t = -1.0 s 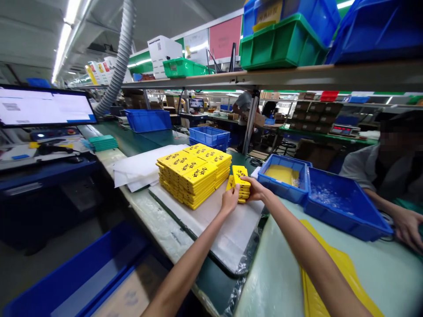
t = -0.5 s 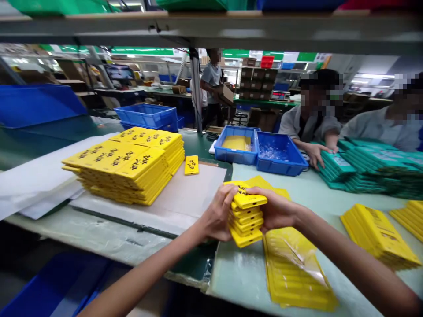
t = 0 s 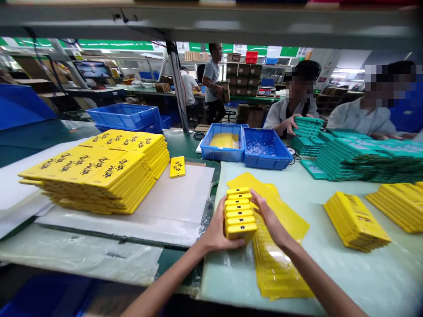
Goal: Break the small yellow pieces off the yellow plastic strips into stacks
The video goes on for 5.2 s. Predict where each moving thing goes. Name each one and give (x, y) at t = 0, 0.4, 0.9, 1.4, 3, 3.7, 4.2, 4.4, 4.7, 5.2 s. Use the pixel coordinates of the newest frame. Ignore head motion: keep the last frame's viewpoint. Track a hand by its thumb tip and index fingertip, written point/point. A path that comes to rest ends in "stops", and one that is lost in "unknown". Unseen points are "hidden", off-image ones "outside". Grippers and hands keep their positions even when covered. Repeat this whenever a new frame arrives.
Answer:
translucent yellow sheet of strips: (278, 211) (278, 211) (278, 211) (278, 211) (271, 205) (270, 215) stops
thin yellow sticker strip: hidden hidden hidden hidden hidden (248, 188) (236, 191) (238, 192) hidden hidden
thin yellow sticker strip: hidden hidden hidden hidden hidden hidden hidden hidden (263, 180) (237, 197)
left hand: (245, 244)/(229, 194) (251, 241)/(228, 189) (250, 234)/(228, 188) (250, 237)/(229, 190) (250, 243)/(227, 193) unknown
right hand: (260, 196)/(244, 196) (258, 196)/(241, 190) (289, 223)/(287, 223) (286, 228)/(284, 229) (289, 213)/(294, 216) (256, 184)/(263, 186) (240, 185)/(242, 188) (248, 188)/(249, 191) (268, 173)/(269, 174) (242, 190)/(242, 191)

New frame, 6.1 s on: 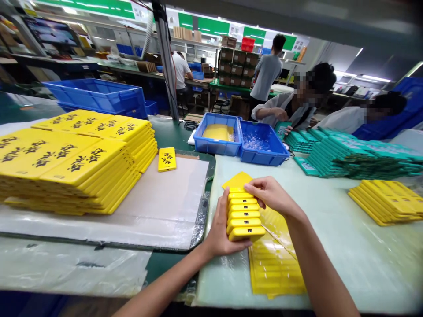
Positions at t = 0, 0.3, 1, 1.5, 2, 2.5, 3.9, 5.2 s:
thin yellow sticker strip: hidden hidden hidden hidden (294, 222) (249, 204) hidden hidden
thin yellow sticker strip: hidden hidden hidden hidden hidden hidden (276, 193) (241, 208)
right hand: (244, 186)/(249, 196) (243, 187)/(242, 194) (283, 222)/(280, 218) (281, 227)/(282, 224) (298, 219)/(302, 221) (255, 195)/(260, 199) (285, 189)/(285, 190) (247, 200)/(247, 197)

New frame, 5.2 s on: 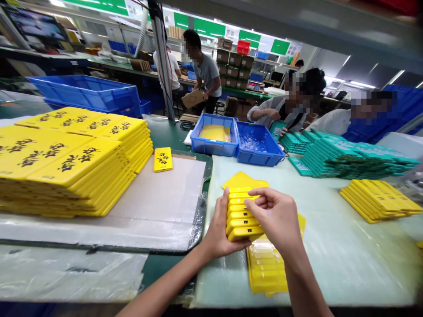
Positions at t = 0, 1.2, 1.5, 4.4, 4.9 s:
left hand: (252, 246)/(225, 190) (250, 241)/(225, 189) (249, 235)/(225, 187) unknown
right hand: (246, 200)/(246, 196) (242, 201)/(245, 186) (280, 194)/(274, 190) (284, 208)/(285, 207) (277, 187)/(276, 188)

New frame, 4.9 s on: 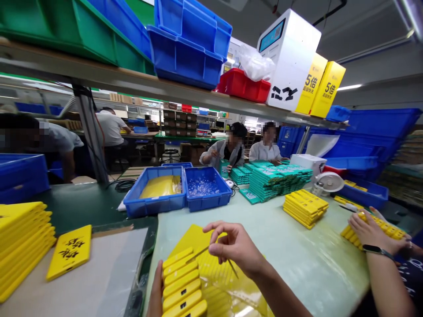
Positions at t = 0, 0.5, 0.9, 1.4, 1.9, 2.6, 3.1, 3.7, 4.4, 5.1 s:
small stack of yellow plastic cases: hidden (179, 302) (187, 295) stops
thin yellow sticker strip: (200, 252) (194, 263) (188, 272) (177, 302) (176, 306) hidden hidden hidden hidden hidden
thin yellow sticker strip: (233, 268) (233, 284) (234, 297) outside outside outside outside outside hidden hidden
right hand: (205, 249)/(212, 246) (190, 279)/(194, 224) (192, 260)/(205, 261) (186, 282)/(197, 285) (186, 289)/(192, 294) (223, 249)/(225, 245) (185, 296)/(189, 301) (190, 295)/(195, 266) (231, 247)/(226, 240) (238, 275)/(234, 264)

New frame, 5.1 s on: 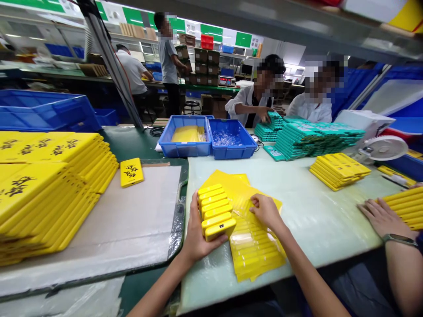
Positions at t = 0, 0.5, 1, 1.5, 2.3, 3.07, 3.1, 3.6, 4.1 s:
small stack of yellow plastic cases: (215, 212) (217, 214) (217, 214) (217, 214) (218, 214) (218, 214) (218, 213) (215, 221) hidden
translucent yellow sheet of strips: (243, 201) (245, 207) (228, 224) stops
thin yellow sticker strip: hidden (255, 207) (215, 231) (216, 232) hidden hidden hidden hidden hidden
right hand: (253, 208)/(250, 201) (258, 205)/(260, 203) (221, 226)/(226, 214) (221, 228)/(223, 216) (225, 206)/(226, 211) (223, 204)/(223, 213) (227, 199)/(227, 207) (203, 207)/(205, 214) (216, 191)/(217, 195)

